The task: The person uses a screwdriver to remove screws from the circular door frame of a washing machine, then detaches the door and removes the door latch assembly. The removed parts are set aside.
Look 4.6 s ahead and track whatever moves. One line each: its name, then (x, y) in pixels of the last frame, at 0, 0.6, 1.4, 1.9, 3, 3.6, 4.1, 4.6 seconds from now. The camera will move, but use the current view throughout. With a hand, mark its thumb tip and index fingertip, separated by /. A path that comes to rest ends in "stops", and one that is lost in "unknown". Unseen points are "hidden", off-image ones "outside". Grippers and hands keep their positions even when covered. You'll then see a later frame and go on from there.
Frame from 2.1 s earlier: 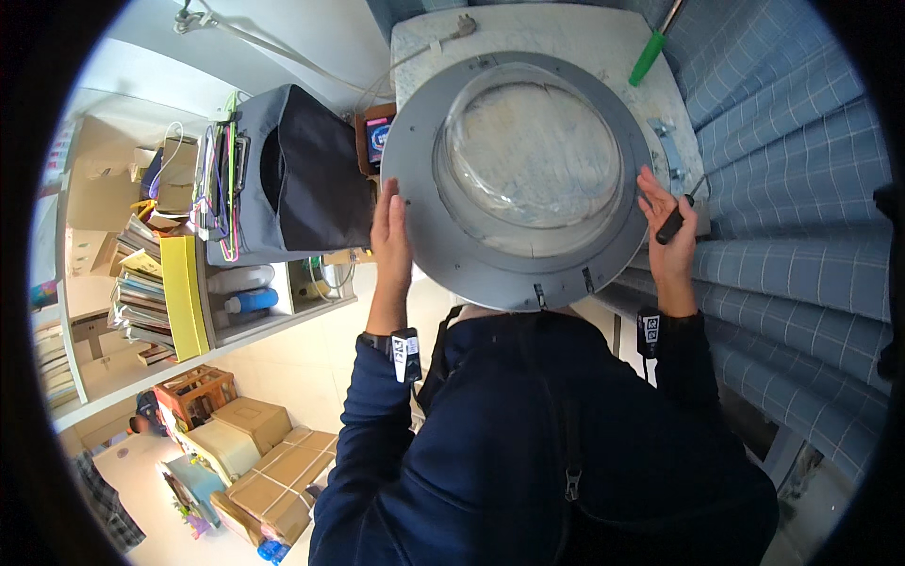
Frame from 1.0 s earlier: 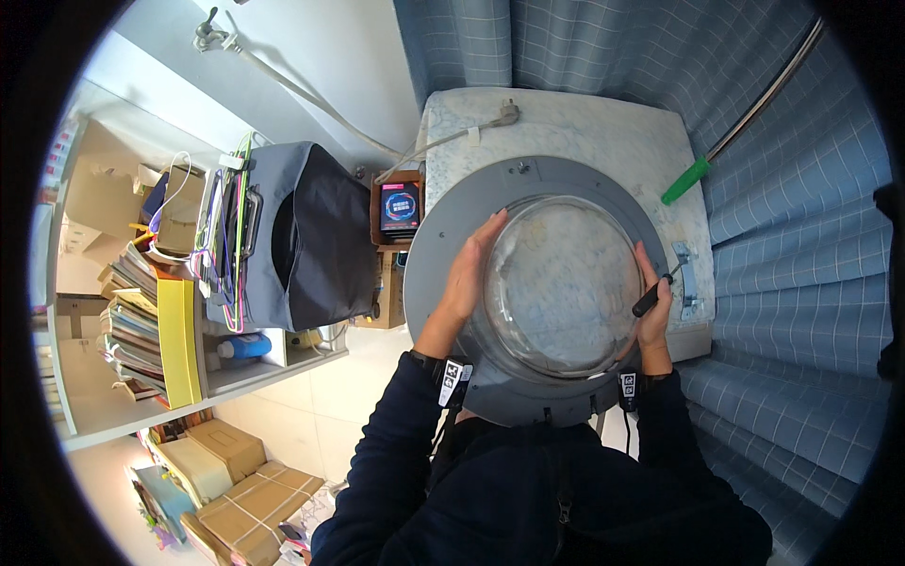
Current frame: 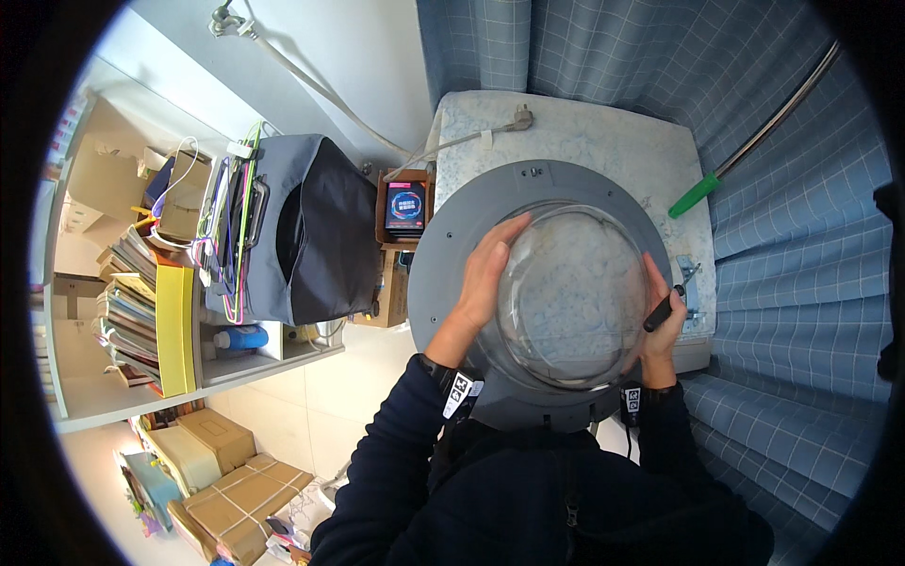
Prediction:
black-handled screwdriver: (667, 304) (667, 301) (670, 304) (701, 339) (586, 420) (595, 407) (603, 413) (605, 414)
left hand: (503, 244)/(525, 218) (501, 240)/(522, 220) (473, 232)/(518, 218) (391, 292)/(398, 286) (431, 370)/(410, 348) (411, 315)/(407, 299) (408, 312)/(406, 304) (428, 279)/(428, 258)
right hand: (678, 290)/(646, 257) (677, 286)/(646, 256) (683, 292)/(654, 265) (690, 337)/(685, 323) (572, 423)/(583, 399) (580, 422)/(577, 406) (587, 423)/(580, 424) (589, 423)/(589, 397)

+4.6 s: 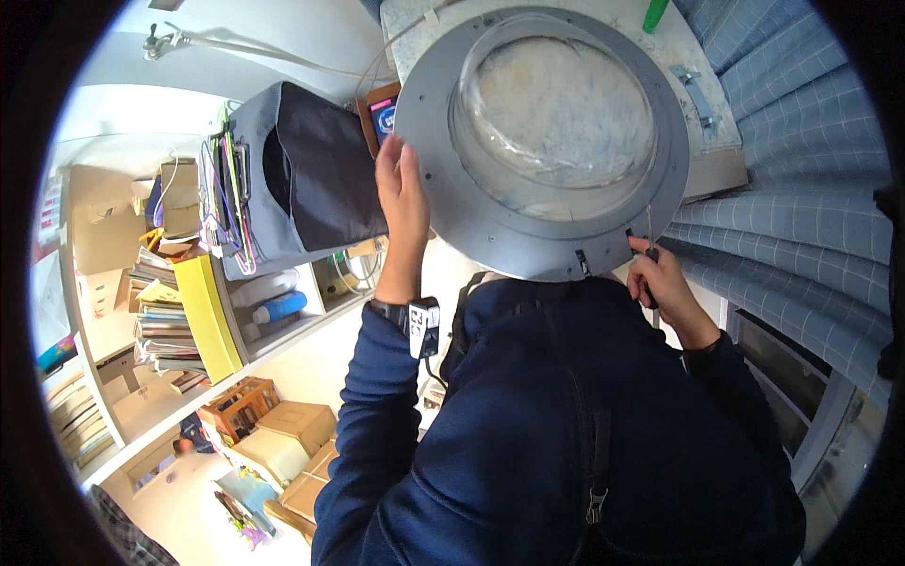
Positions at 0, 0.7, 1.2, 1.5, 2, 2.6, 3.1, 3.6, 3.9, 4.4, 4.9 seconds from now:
gray door ring with glass bowl: (544, 139) (543, 136) (548, 132) (548, 135) (551, 133) (547, 136) (550, 131) (556, 133) (562, 130) (555, 126) (525, 141)
black-handled screwdriver: (652, 250) (620, 260) (629, 259) (632, 261) (630, 257) (617, 252) (626, 253) (639, 249) (653, 258) (660, 263) (645, 272)
left hand: (411, 149)/(410, 137) (500, 14)/(534, 37) (493, 22)/(536, 28) (494, 21)/(537, 29) (482, 17)/(528, 26) (496, 13)/(529, 33) (491, 3)/(537, 23) outside/(529, 15) outside/(532, 5) outside (387, 11)/(448, 1)
right hand: (636, 262)/(629, 238) (609, 274)/(612, 241) (615, 268)/(617, 244) (617, 267)/(619, 247) (617, 268)/(619, 246) (608, 259)/(617, 242) (612, 262)/(613, 242) (623, 253)/(617, 241) (637, 265)/(635, 242) (642, 270)/(642, 242) (630, 287)/(625, 243)

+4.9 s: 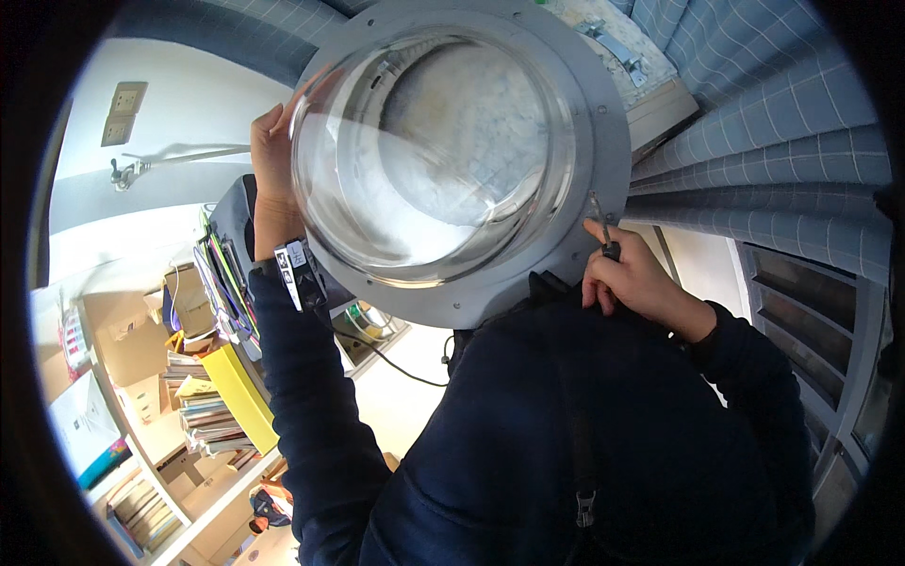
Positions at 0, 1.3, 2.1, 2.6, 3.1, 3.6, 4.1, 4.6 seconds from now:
gray door ring with glass bowl: (450, 161) (409, 221) (386, 269) (408, 340) (401, 340) (396, 343) (404, 327) (393, 325)
black-handled screwdriver: (608, 243) (555, 122) (473, 132) (467, 175) (451, 174) (439, 169) (442, 166) (422, 163)
left hand: (278, 105)/(328, 70) (237, 253)/(261, 213) (240, 338)/(256, 310) (311, 465)/(302, 416) (375, 447)/(376, 427) (391, 455)/(393, 435) (437, 437)/(434, 420) (419, 429)/(419, 412)
right hand: (593, 264)/(582, 222) (514, 137)/(500, 137) (458, 174)/(422, 188) (468, 225)/(431, 251) (458, 221)/(422, 251) (448, 205)/(416, 226) (448, 200)/(421, 224) (420, 196)/(399, 225)

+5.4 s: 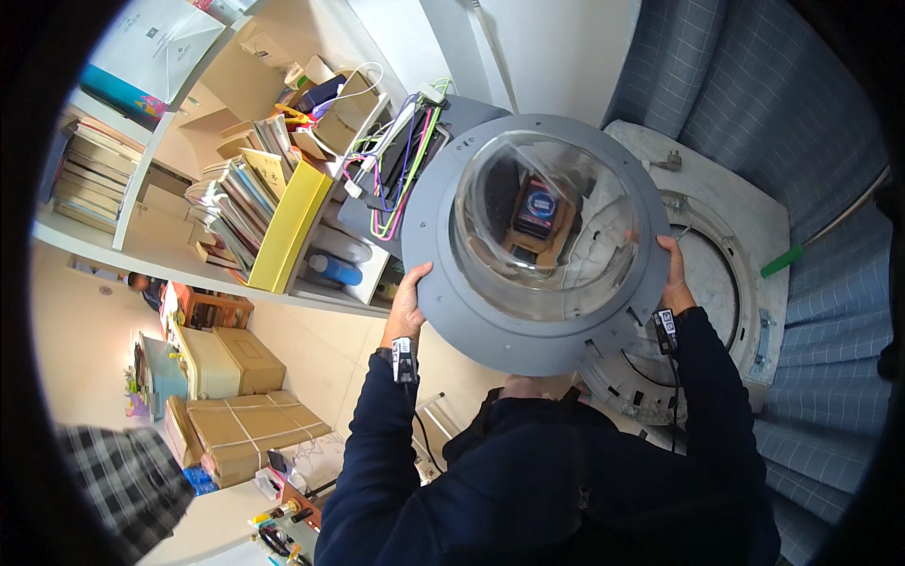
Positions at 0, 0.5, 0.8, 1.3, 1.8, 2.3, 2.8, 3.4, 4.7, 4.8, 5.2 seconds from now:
gray door ring with glass bowl: (537, 241) (533, 227) (518, 223) (517, 218) (518, 218) (512, 218) (526, 224) stops
black-handled screwdriver: (679, 236) (670, 229) (643, 260) (631, 213) (627, 220) (688, 295) (691, 413) (713, 412) (680, 401) stops
left hand: (428, 264)/(437, 257) (424, 245)/(436, 242) (408, 243)/(418, 239) (400, 238)/(411, 235) (401, 229)/(419, 228) (384, 246)/(409, 249) (466, 329)/(484, 341) (609, 402)/(614, 396) stops
right hand: (661, 236)/(636, 231) (651, 228)/(627, 228) (629, 223)/(621, 238) (615, 219)/(628, 250) (616, 223)/(633, 226) (673, 306)/(672, 303) (676, 413)/(681, 412) (702, 408)/(702, 409) (677, 406)/(680, 403) stops

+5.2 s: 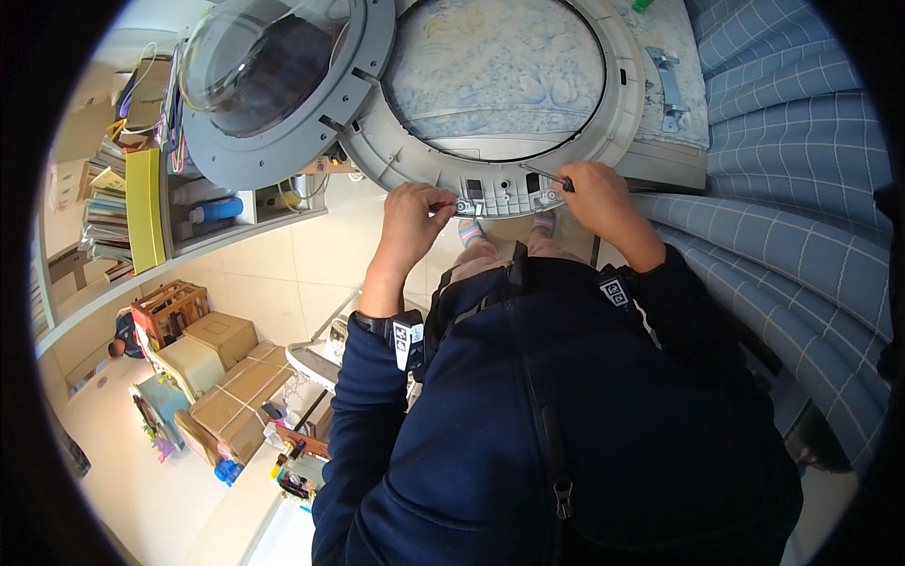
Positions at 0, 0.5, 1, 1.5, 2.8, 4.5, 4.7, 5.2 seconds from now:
black-handled screwdriver: (557, 180) (559, 184) (557, 182) (559, 180) (489, 195) (462, 207) (465, 215) (467, 188)
right hand: (557, 186)/(564, 183) (556, 190)/(563, 187) (556, 187)/(562, 184) (556, 186)/(561, 185) (487, 212)/(491, 220) (486, 204)/(475, 195) (479, 200)/(476, 192) (479, 195)/(479, 180)

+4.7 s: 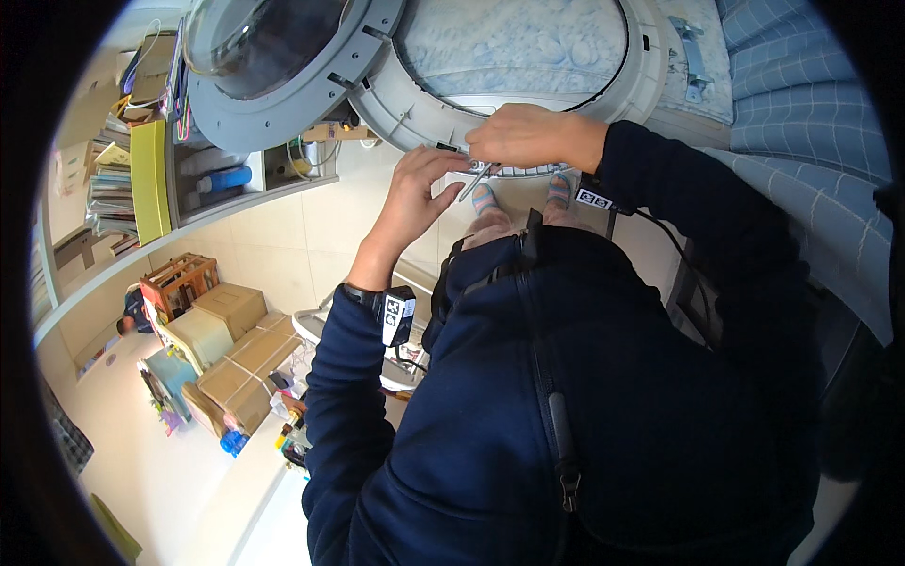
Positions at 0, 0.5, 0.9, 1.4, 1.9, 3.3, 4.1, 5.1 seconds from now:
black-handled screwdriver: (479, 177) (482, 149) (499, 127) (523, 132) (526, 122) (666, 82) (674, 81) (547, 161)
small metal latch clip: (475, 166) (474, 164) (485, 150) (496, 156) (496, 151) hidden hidden hidden
left hand: (460, 184)/(466, 166) (473, 171)/(473, 154) (480, 163)/(476, 152) (488, 166)/(486, 151) (491, 160)/(490, 147) (429, 155)/(427, 144) (431, 156)/(427, 142) (461, 154)/(461, 146)
right hand: (494, 161)/(491, 153) (494, 155)/(495, 140) (498, 143)/(490, 126) (517, 153)/(506, 140) (504, 146)/(505, 147) (658, 84)/(667, 89) (666, 77)/(674, 76) (557, 167)/(560, 157)

